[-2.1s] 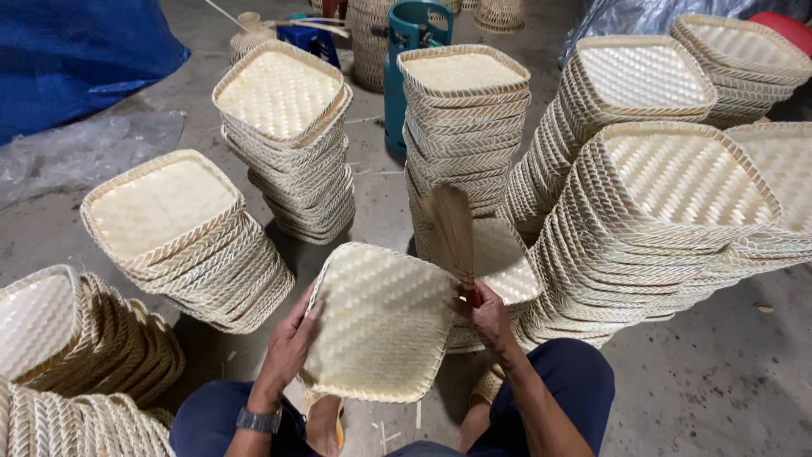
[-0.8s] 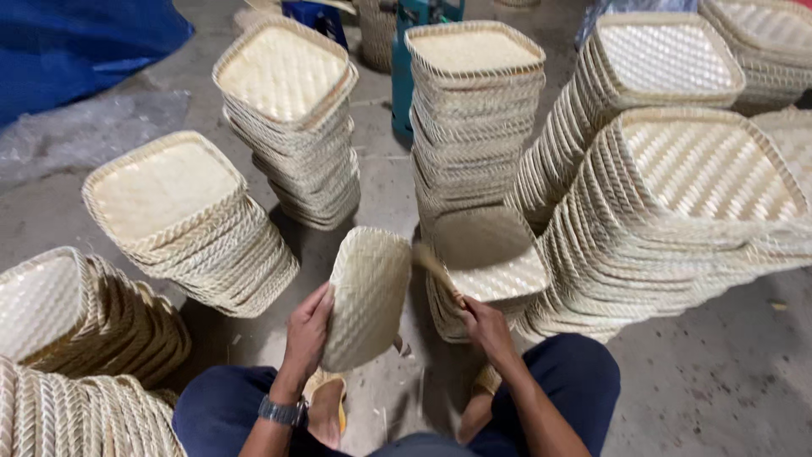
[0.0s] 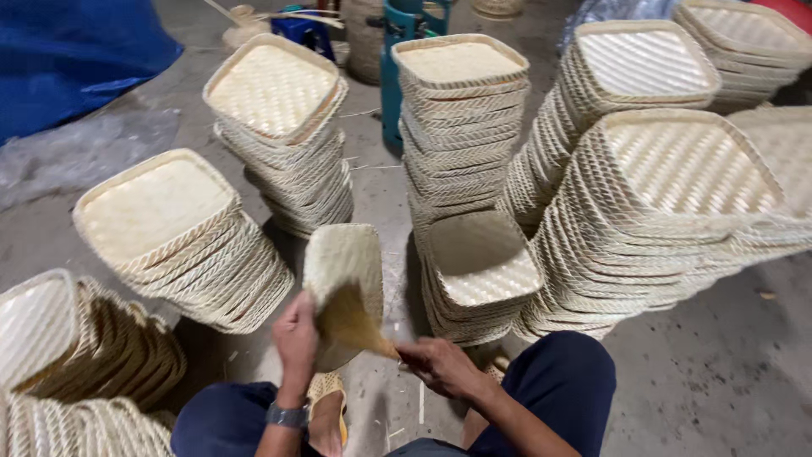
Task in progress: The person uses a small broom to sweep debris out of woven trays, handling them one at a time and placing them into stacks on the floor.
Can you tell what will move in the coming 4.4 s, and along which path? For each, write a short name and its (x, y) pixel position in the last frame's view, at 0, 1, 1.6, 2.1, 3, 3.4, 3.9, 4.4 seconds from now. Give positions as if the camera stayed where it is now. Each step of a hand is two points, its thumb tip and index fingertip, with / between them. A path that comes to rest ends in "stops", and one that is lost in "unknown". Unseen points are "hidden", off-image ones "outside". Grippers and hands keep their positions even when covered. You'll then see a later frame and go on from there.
small straw hand broom: (362, 330) (406, 283) (404, 253) (376, 288) (446, 211) (461, 213) (408, 260) (454, 250)
square woven bamboo tray: (344, 289) (338, 279) (342, 267) (320, 267) (354, 284) (371, 311) (328, 262) (396, 271)
left hand: (314, 304)/(318, 288) (291, 291)/(293, 283) (293, 283)/(302, 284) (278, 280)/(288, 274) (397, 343)/(388, 324) (278, 311)/(299, 301) (253, 285)/(257, 273) (320, 308)/(332, 296)
right hand: (406, 357)/(393, 336) (438, 327)/(427, 307) (429, 303)/(426, 284) (407, 333)/(399, 317) (417, 277)/(422, 275) (452, 278)/(451, 272) (452, 297)/(443, 280) (450, 309)/(466, 305)

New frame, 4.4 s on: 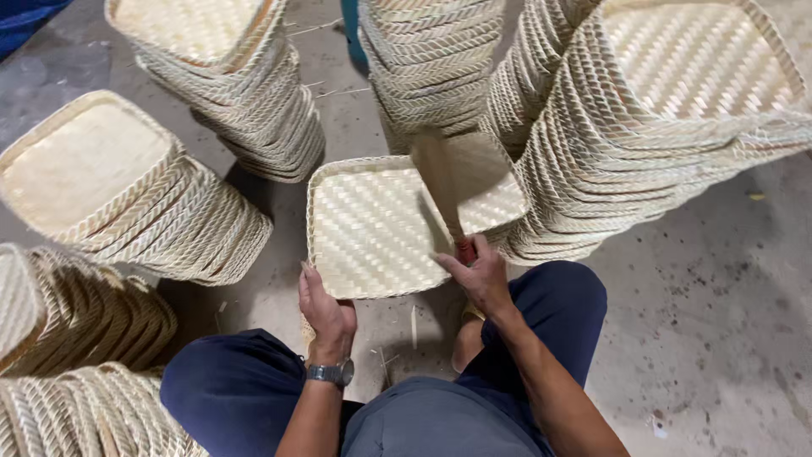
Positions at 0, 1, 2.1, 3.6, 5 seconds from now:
small straw hand broom: (443, 193) (414, 202) (408, 226) (401, 243) (340, 195)
square woven bamboo tray: (378, 226) (495, 182) (488, 193) stops
square woven bamboo tray: (84, 165) (84, 165) (84, 165) (90, 166) (318, 214)
left hand: (304, 268)/(316, 254) (428, 226)/(425, 227) (344, 246)/(335, 232) (41, 227)/(41, 229) (253, 253)/(244, 234)
right hand: (442, 258)/(459, 252) (471, 262)/(470, 246) (457, 275)/(462, 265) (431, 278)/(438, 267) (387, 207)/(375, 205)

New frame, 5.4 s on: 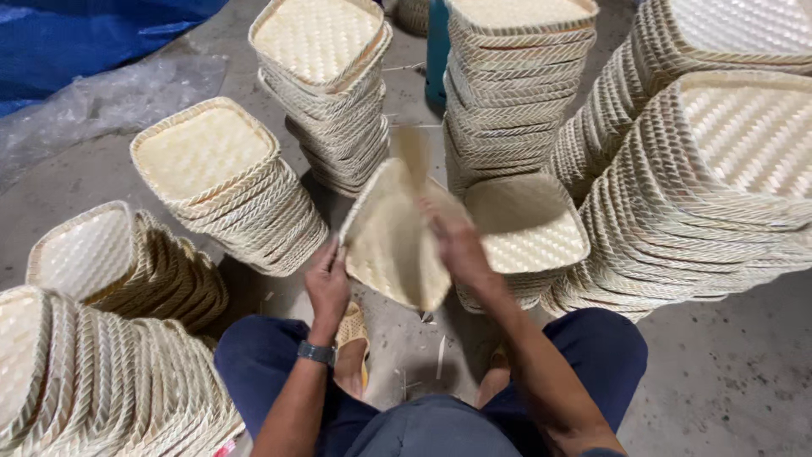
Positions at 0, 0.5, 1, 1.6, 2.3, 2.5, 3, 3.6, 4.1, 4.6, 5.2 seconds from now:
small straw hand broom: (416, 178) (492, 189) (503, 220) (496, 204) (479, 191) (541, 205) (536, 228) (511, 225) (444, 199) (400, 205) (361, 278)
square woven bamboo tray: (396, 237) (411, 280) (423, 291) (397, 216) (413, 264) (446, 289) (462, 285) (408, 239) (393, 227) (377, 213) (344, 193)
left hand: (340, 258)/(335, 243) (320, 258)/(334, 228) (371, 252)/(356, 217) (356, 260)/(327, 237) (356, 258)/(345, 224) (388, 251)/(387, 221) (454, 251)/(463, 246) (395, 238)/(398, 225) (359, 231)/(362, 215) (349, 225)/(348, 209) (322, 217)/(322, 203)
right hand: (428, 235)/(424, 233) (496, 256)/(491, 237) (476, 277)/(477, 270) (480, 269)/(481, 260) (484, 266)/(483, 242) (527, 270)/(536, 253) (513, 298)/(517, 291) (529, 292)/(537, 270) (491, 269)/(493, 243) (459, 264)/(455, 238) (435, 324)/(419, 306)

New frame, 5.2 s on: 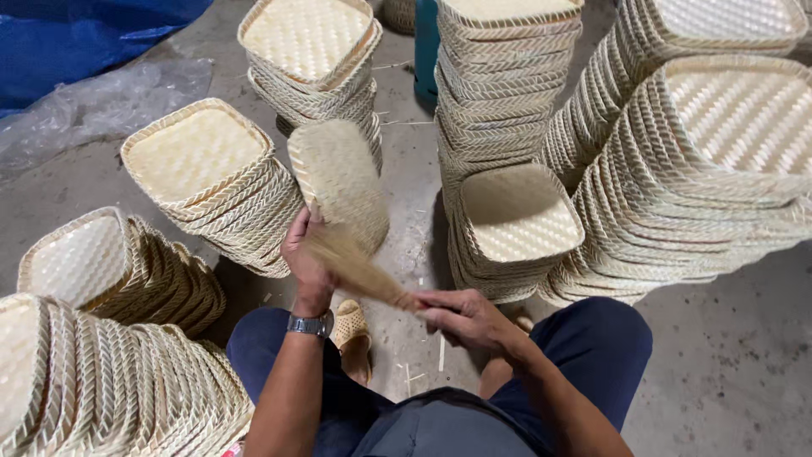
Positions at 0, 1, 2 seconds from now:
small straw hand broom: (358, 270) (492, 216) (494, 213)
square woven bamboo tray: (337, 188) (511, 196) (509, 206)
left hand: (316, 212)/(315, 199) (512, 253)/(515, 242) (478, 248)/(465, 227)
right hand: (433, 312)/(417, 295) (539, 283)/(549, 252) (529, 282)/(545, 253)

